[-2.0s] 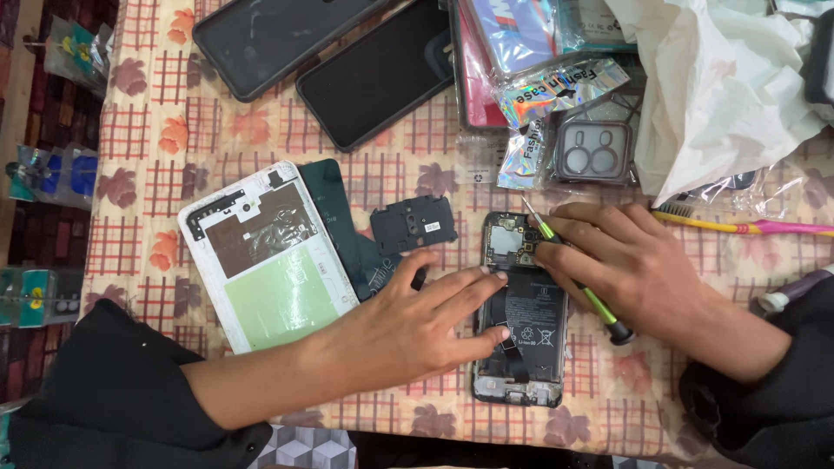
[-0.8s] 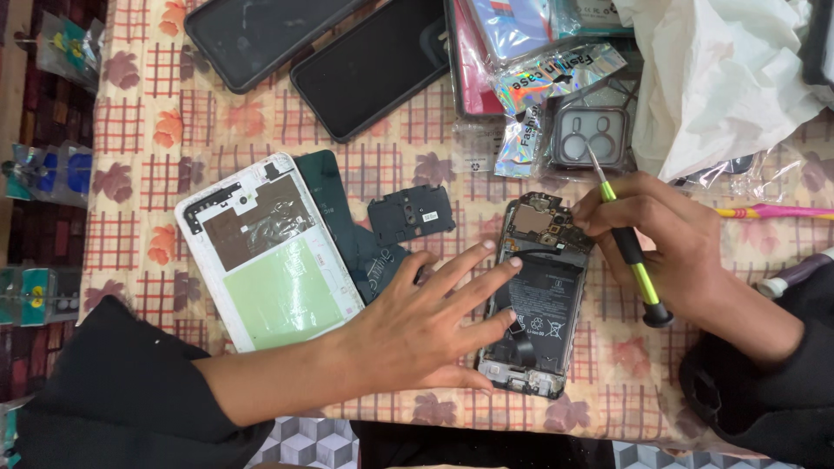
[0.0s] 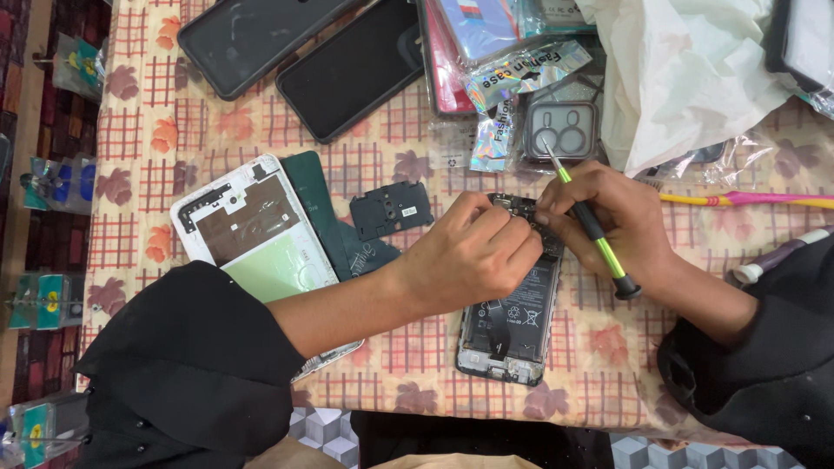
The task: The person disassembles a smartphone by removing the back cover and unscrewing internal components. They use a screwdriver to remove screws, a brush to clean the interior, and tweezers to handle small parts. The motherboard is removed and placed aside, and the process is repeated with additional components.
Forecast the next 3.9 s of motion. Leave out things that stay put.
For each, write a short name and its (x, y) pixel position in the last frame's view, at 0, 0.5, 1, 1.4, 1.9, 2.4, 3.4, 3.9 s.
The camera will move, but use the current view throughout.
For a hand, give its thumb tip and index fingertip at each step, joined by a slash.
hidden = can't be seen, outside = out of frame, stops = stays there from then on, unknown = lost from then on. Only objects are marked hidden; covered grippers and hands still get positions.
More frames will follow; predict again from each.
green and black screwdriver: (593, 229) (715, 229) (607, 239) (578, 245) (592, 233) (690, 231) (714, 197) hidden
phone motherboard: (529, 219) (666, 252) (663, 248) stops
yellow and pink toothbrush: (732, 198) (732, 198) (732, 198) (732, 198) (732, 198) (732, 198) (693, 144) (487, 213)
left hand: (522, 242)/(512, 245) (498, 254)/(497, 247) (494, 302)/(498, 235) (387, 226)/(386, 177) (390, 212)/(407, 165) (466, 302)/(471, 294) (397, 391)/(441, 354) (414, 419)/(455, 380)
right hand: (547, 216)/(562, 205) (683, 239)/(655, 221) (561, 231)/(564, 211) (546, 244)/(544, 221) (551, 226)/(558, 204) (685, 263)/(690, 239) (708, 183)/(693, 148) (622, 230)/(595, 207)

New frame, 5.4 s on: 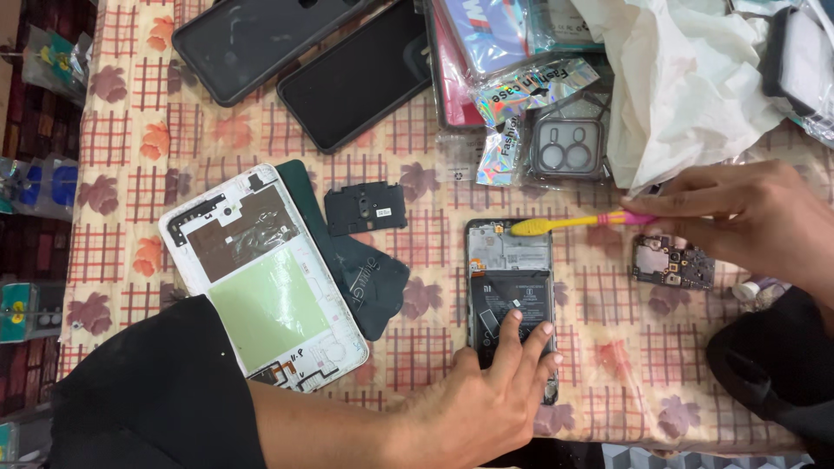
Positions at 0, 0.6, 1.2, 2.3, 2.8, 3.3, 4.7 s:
yellow and pink toothbrush: (619, 218) (654, 244) (646, 232) (629, 226) (620, 219) (604, 242) (534, 225)
left hand: (521, 395)/(547, 349) (519, 386)/(537, 347) (519, 385)/(533, 342) (509, 379)/(538, 343) (490, 353)/(539, 341) (512, 371)/(543, 336) (516, 372)/(541, 336)
right hand: (663, 236)/(632, 220) (666, 245)/(641, 234) (670, 236)/(651, 221) (653, 228)/(652, 220) (658, 231)/(646, 222) (651, 254)/(635, 237) (605, 248)/(595, 239)

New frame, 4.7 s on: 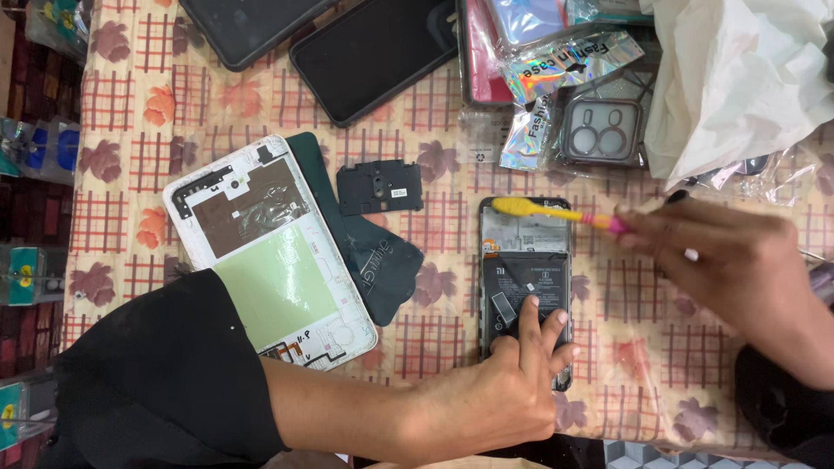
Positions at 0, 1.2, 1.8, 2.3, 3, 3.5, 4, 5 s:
yellow and pink toothbrush: (606, 223) (595, 246) (636, 217) (661, 215) (672, 216) (662, 222) (674, 243) (826, 197)
left hand: (534, 370)/(563, 334) (528, 364)/(559, 337) (531, 362)/(555, 337) (528, 362)/(560, 339) (525, 374)/(557, 341) (527, 378)/(555, 341) (528, 384)/(541, 337) (526, 386)/(550, 344)
right hand: (639, 246)/(628, 235) (643, 260)/(622, 236) (675, 244)/(657, 230) (703, 247)/(677, 241) (707, 230)/(706, 219) (695, 244)/(690, 226) (713, 254)/(698, 235) outside

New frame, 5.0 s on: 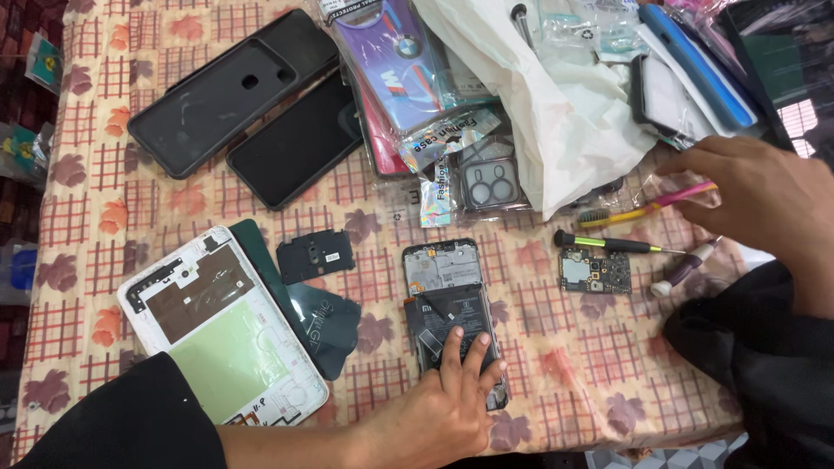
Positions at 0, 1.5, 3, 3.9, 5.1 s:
phone motherboard: (596, 271) (443, 244) (427, 269) (426, 265) (435, 260)
left hand: (471, 404)/(484, 360) (474, 402)/(488, 353) (465, 405)/(482, 358) (471, 407)/(484, 354) (419, 301)/(430, 290)
right hand: (670, 205)/(671, 181) (448, 258)/(424, 210) (430, 265)/(420, 251) (447, 277)/(435, 271) (467, 284)/(466, 273)

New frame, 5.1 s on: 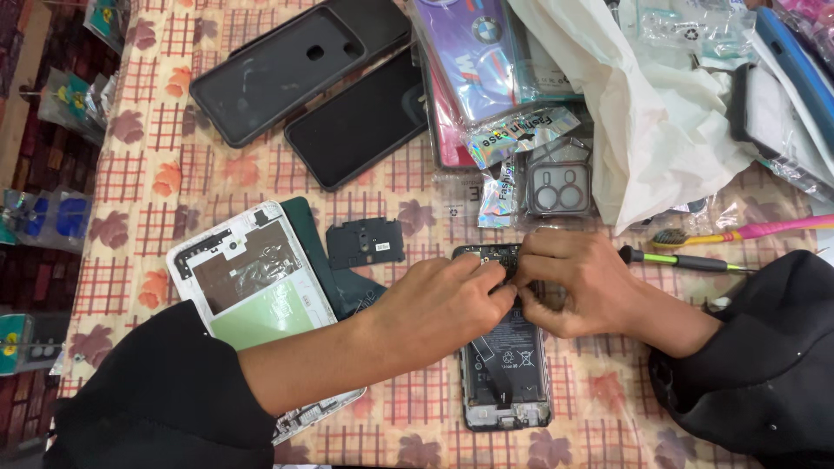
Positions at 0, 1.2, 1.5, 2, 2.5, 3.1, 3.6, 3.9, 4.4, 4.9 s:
left hand: (475, 304)/(489, 294) (481, 300)/(486, 293) (481, 303)/(486, 295) (486, 308)/(478, 306) (469, 283)/(457, 267) (476, 289)/(444, 262) (466, 304)/(455, 288) (467, 290)/(459, 283) (469, 291)/(456, 255) (466, 292)/(460, 260)
right hand: (527, 293)/(528, 281) (526, 258)/(511, 248) stops

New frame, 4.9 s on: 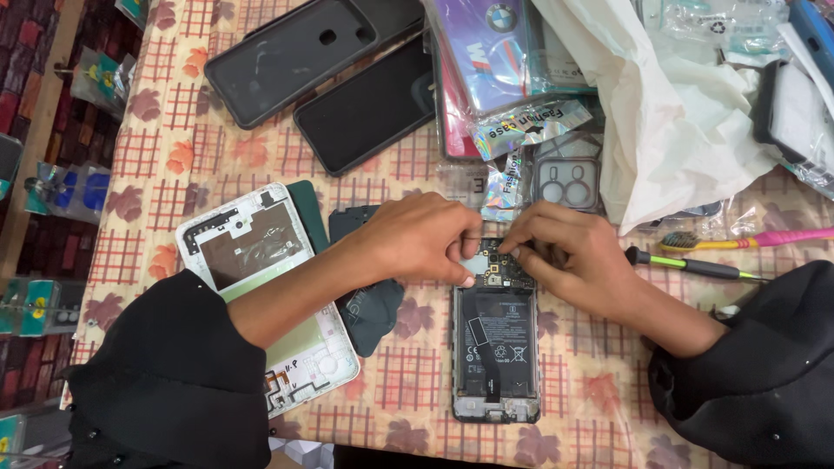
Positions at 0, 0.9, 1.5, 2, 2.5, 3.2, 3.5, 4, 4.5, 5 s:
left hand: (465, 286)/(461, 254) (475, 286)/(474, 236) (473, 279)/(459, 246) (465, 289)/(459, 246) (470, 284)/(465, 241) (465, 277)/(461, 241) (464, 284)/(455, 249) (466, 284)/(456, 244) stops
right hand: (523, 256)/(508, 247) (522, 259)/(504, 249) (525, 259)/(507, 253) (522, 259)/(507, 253) (504, 316)/(495, 307) (499, 321)/(476, 309) (497, 312)/(480, 307) (497, 315)/(480, 303) (497, 307)/(483, 295) (514, 285)/(497, 275)

